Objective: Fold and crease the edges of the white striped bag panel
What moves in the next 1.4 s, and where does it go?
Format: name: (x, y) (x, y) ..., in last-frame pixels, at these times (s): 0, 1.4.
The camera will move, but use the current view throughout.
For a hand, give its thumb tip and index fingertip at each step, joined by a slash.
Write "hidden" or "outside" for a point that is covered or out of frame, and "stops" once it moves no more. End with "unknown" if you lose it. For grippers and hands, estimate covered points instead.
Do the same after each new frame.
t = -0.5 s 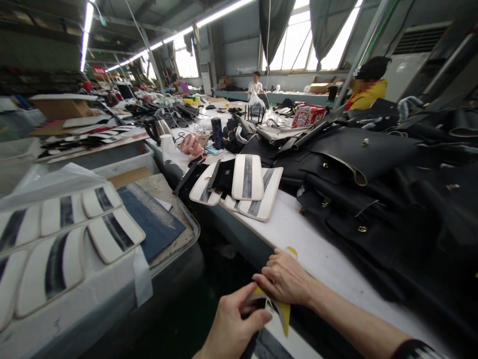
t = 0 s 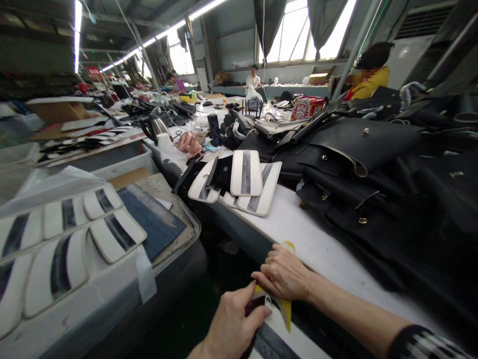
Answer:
white bag panel with dark stripe: (278, 339) (267, 344)
yellow notched scraper tool: (283, 302) (293, 327)
left hand: (267, 310)/(266, 304) (271, 290)/(279, 298)
right hand: (254, 275)/(270, 281) (277, 290)/(287, 311)

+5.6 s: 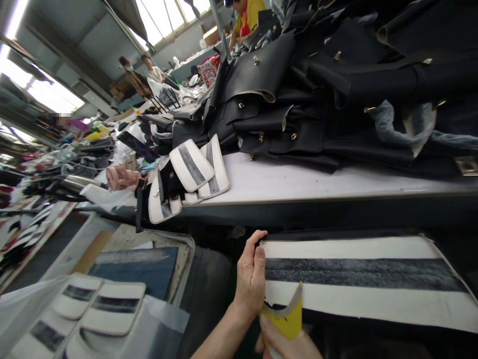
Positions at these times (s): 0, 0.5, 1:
white bag panel with dark stripe: (358, 275) (369, 273) (365, 290)
left hand: (259, 246)/(265, 234) (279, 250)/(278, 233) (257, 245)/(261, 227)

